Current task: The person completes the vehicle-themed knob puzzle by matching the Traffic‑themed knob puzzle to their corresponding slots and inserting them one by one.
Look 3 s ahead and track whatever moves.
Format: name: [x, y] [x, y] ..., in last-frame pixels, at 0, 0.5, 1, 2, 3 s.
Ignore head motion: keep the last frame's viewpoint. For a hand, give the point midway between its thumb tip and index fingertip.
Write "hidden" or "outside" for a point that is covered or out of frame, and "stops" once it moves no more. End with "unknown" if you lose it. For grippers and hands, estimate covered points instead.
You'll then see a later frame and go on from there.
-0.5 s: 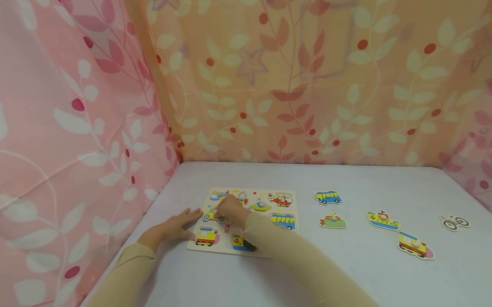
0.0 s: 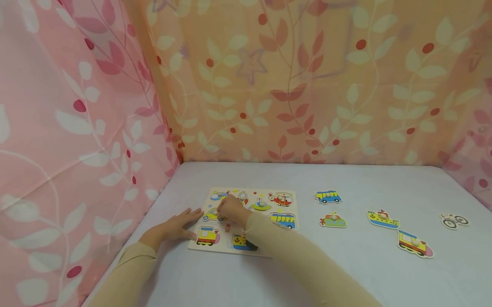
right hand: [216, 217] [222, 209] [252, 207] [302, 206] [358, 196]

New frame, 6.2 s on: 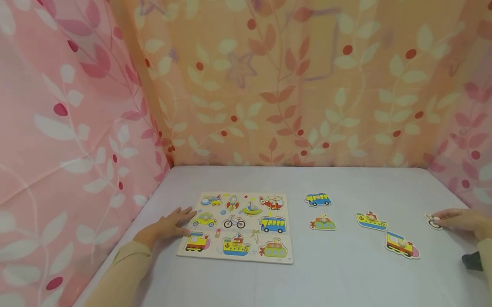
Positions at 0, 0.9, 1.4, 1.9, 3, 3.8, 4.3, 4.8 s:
bicycle puzzle piece: hidden hidden hidden [383, 198] [353, 195] [334, 196] [324, 198] [312, 202]

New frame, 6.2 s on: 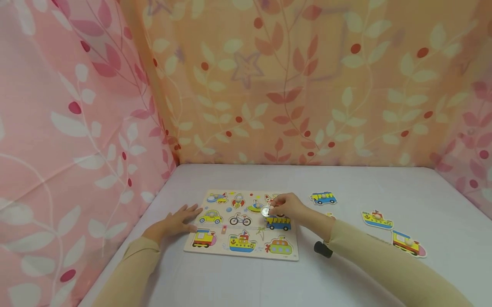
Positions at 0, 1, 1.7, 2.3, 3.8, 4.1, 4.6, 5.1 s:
bicycle puzzle piece: [270, 210] [242, 218] stops
right hand: [269, 211] [240, 219] [236, 222] [252, 212] [335, 199] [339, 200] [326, 196] [323, 196]

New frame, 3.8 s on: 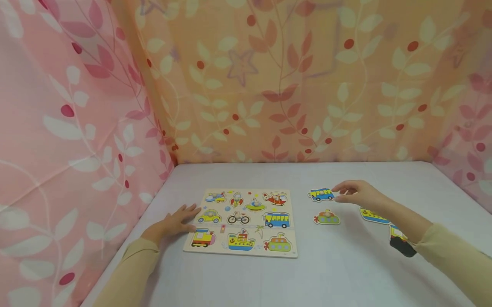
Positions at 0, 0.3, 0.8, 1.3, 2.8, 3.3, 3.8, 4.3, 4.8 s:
blue and yellow bus puzzle piece: [321, 195] [321, 195] [321, 195] [321, 195] [321, 194] [313, 196] [301, 201] [288, 208] [280, 215]
right hand: [333, 196] [336, 196] [324, 192] [321, 193] [322, 195] [313, 197] [300, 201] [286, 209] [280, 216]

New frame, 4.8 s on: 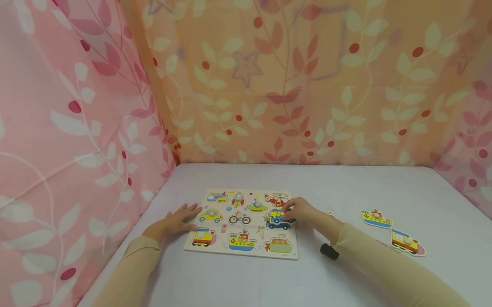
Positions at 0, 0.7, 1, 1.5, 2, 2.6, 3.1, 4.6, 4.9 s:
right hand: [281, 217] [276, 221] [276, 222] [296, 212] [319, 204] [341, 202] [361, 207] [407, 242] [407, 244]

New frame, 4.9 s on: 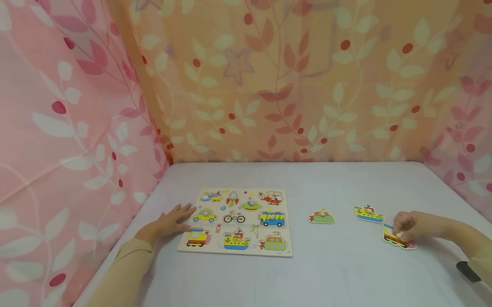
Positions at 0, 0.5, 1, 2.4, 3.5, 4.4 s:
yellow and red train puzzle piece: [398, 237] [388, 226] [372, 218] [321, 208] [284, 214] [257, 223]
right hand: [399, 238] [390, 229] [371, 220] [319, 210] [283, 214] [256, 223]

